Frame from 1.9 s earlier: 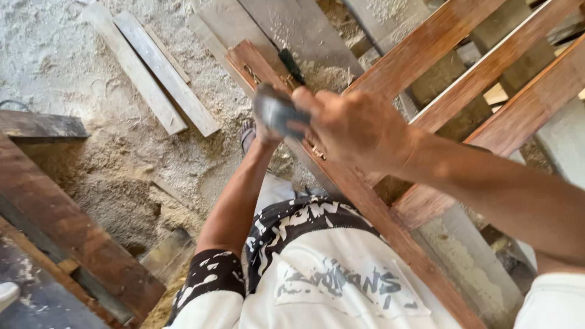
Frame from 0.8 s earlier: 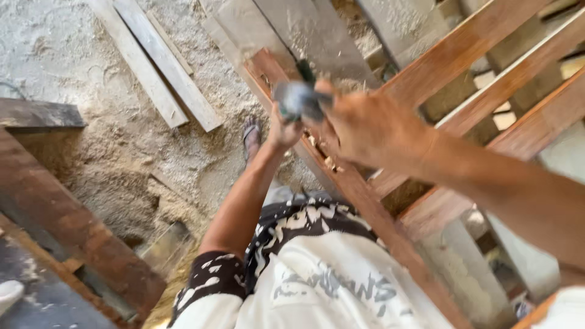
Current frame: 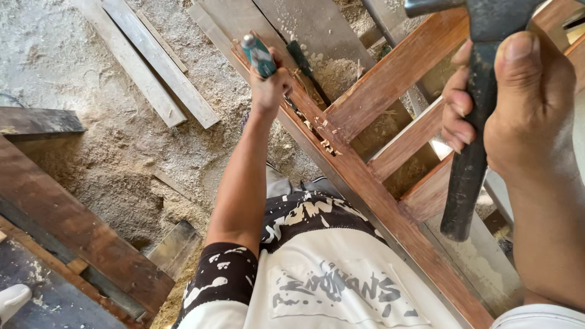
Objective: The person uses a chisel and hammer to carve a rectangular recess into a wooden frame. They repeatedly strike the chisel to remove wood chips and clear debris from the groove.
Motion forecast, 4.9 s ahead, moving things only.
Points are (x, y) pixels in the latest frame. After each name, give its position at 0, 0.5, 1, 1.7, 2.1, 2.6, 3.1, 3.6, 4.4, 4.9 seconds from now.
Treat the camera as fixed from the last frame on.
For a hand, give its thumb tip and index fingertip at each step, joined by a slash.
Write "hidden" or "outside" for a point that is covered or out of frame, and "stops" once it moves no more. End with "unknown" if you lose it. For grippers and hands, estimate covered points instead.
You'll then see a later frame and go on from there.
black claw hammer: (484, 78) (516, 103) (520, 157) (488, 167) (449, 161) (442, 156) (440, 149) (396, 102) (393, 67) (426, 79)
green-handled chisel: (266, 69) (252, 46) (285, 146) (246, 116) (268, 101) (266, 102) (287, 112) (285, 113) (287, 110) (275, 88)
left hand: (283, 75)/(279, 69) (267, 38)/(261, 35) (298, 139)/(296, 136) (271, 109)/(267, 112) (292, 95)/(287, 103) (292, 91)/(285, 101) (307, 107)/(303, 111) (308, 106)/(306, 104) (304, 106)/(300, 93) (292, 95)/(294, 92)
right hand: (517, 48)/(469, 73) (568, 68)/(503, 94) (558, 139)/(501, 137) (517, 151)/(472, 149) (462, 157)/(435, 156) (453, 154)/(426, 151) (448, 156)/(425, 143) (379, 105)/(393, 87) (350, 108)/(350, 100) (448, 73)/(411, 86)

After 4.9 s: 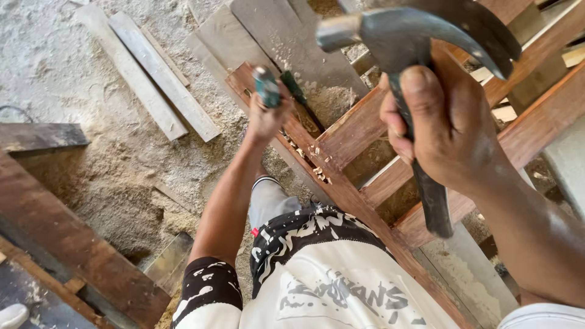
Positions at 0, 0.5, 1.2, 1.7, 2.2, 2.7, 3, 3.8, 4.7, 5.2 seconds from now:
black claw hammer: (407, 91) (462, 145) (434, 159) (418, 155) (390, 156) (313, 176) (302, 154) (314, 122) (436, 107) (473, 134)
green-handled chisel: (270, 96) (261, 167) (260, 141) (260, 141) (248, 150) (275, 136) (275, 130) (273, 119) (259, 85) (267, 126)
left hand: (287, 103)/(288, 101) (279, 153)/(276, 155) (280, 130)/(272, 132) (281, 131)/(273, 133) (266, 140)/(258, 138) (296, 132)/(286, 132) (295, 124)/(286, 118) (300, 118)/(293, 112) (276, 90)/(272, 89) (285, 121)/(281, 118)
right hand: (425, 87)/(394, 98) (483, 111)/(447, 122) (445, 152)/(421, 155) (414, 163)/(398, 159) (375, 170)/(374, 161) (309, 164)/(310, 153) (298, 166)/(311, 136) (316, 136)/(315, 114) (441, 92)/(419, 105) (494, 109)/(458, 120)

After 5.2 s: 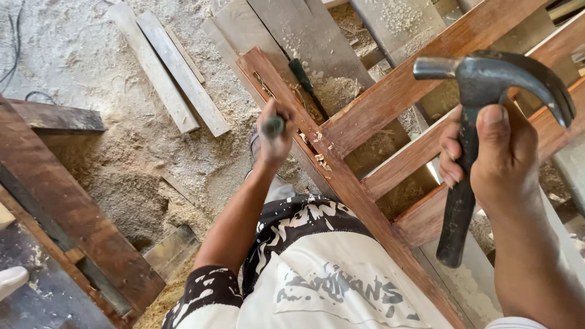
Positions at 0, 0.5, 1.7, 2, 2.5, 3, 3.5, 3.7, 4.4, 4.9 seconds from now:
black claw hammer: (471, 133) (458, 142) (454, 188) (435, 187) (420, 183) (344, 117) (318, 83) (410, 37) (451, 90) (501, 140)
green-handled chisel: (273, 126) (252, 93) (240, 119) (264, 114) (270, 114) (283, 113) (284, 107) (290, 98) (258, 79) (290, 205)
left hand: (291, 122)/(287, 119) (271, 100)/(267, 95) (265, 114)/(257, 114) (288, 111)/(282, 112) (290, 110)/(286, 113) (299, 110)/(298, 107) (304, 107)/(308, 106) (306, 102)/(302, 105) (279, 74)/(272, 76) (311, 188)/(303, 190)
right hand: (489, 107)/(457, 120) (480, 114)/(448, 128) (473, 171)/(444, 172) (449, 174)/(423, 178) (430, 170)/(408, 174) (322, 129)/(326, 125) (305, 105)/(317, 94) (320, 91)/(334, 101) (471, 43)/(431, 78) (538, 117)/(493, 137)

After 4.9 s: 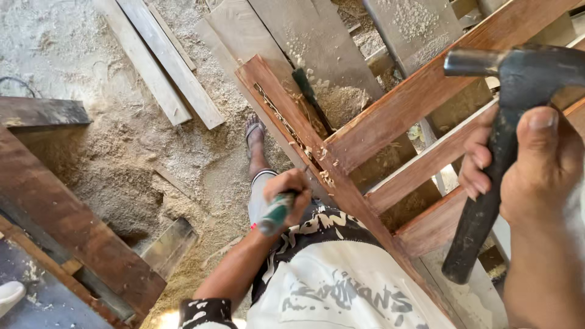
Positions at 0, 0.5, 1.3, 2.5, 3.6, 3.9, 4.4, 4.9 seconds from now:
black claw hammer: (505, 137) (472, 153) (350, 200) (260, 159) (443, 144) (465, 170) (460, 188) (397, 220)
green-handled chisel: (283, 203) (255, 148) (263, 153) hidden (242, 75) (256, 136) (232, 159) (275, 158)
left hand: (305, 184)/(296, 187) (276, 135)/(267, 136) (285, 132)/(277, 134) (278, 115)/(277, 114) (254, 72)/(246, 74) (270, 111)/(270, 121) (258, 149)/(248, 150) (278, 161)/(279, 136)
right hand: (547, 114)/(496, 132) (499, 140)/(460, 142) (336, 198)/(333, 184) (234, 163)/(238, 129) (452, 126)/(434, 138) (484, 149)/(455, 156) (482, 167)/(452, 171) (388, 210)/(387, 211)

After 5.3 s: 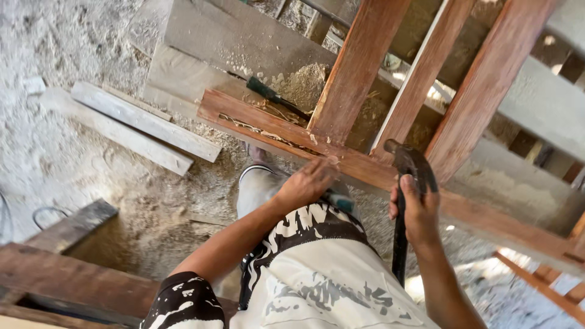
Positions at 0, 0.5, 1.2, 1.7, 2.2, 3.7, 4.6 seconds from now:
black claw hammer: (405, 192) (426, 227) (421, 271) (429, 265) (418, 223) (415, 234) (415, 232)
green-handled chisel: (320, 192) (339, 212) (359, 180) (354, 172) (349, 167) (344, 168) (333, 174)
left hand: (326, 184)/(337, 165) (344, 206)/(352, 199) (374, 192)/(374, 181) (371, 174)/(369, 166) (362, 171)/(360, 168) (352, 170)/(360, 164) (345, 178)/(343, 171)
right hand: (406, 176)/(401, 177) (438, 216)/(422, 216) (442, 265)/(420, 258) (445, 257)/(442, 251) (426, 216)/(422, 215) (436, 223)/(419, 224) (430, 223)/(417, 222)

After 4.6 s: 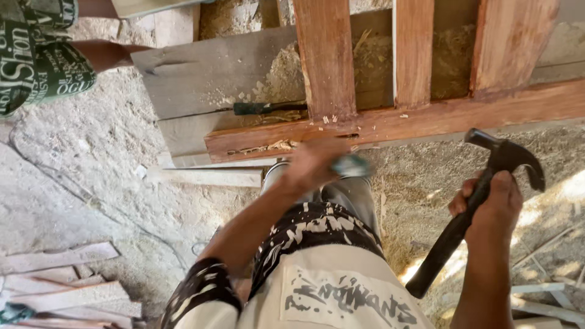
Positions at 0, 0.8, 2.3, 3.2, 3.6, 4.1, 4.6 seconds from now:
black claw hammer: (480, 192) (471, 207) (475, 197) (445, 194) (451, 204) (439, 203) (437, 199)
green-handled chisel: (334, 164) (376, 162) (361, 148) (272, 174) (270, 153) (249, 136) (240, 131)
left hand: (351, 162)/(344, 155) (398, 163)/(395, 157) (381, 144)/(373, 142) (294, 171)/(292, 156) (285, 144)/(272, 143) (261, 125)/(252, 119) (255, 126)/(252, 113)
right hand: (504, 172)/(480, 176) (489, 189)/(467, 192) (475, 181)/(457, 187) (461, 174)/(443, 186) (468, 184)/(451, 192) (449, 184)/(438, 190) (439, 186)/(434, 189)

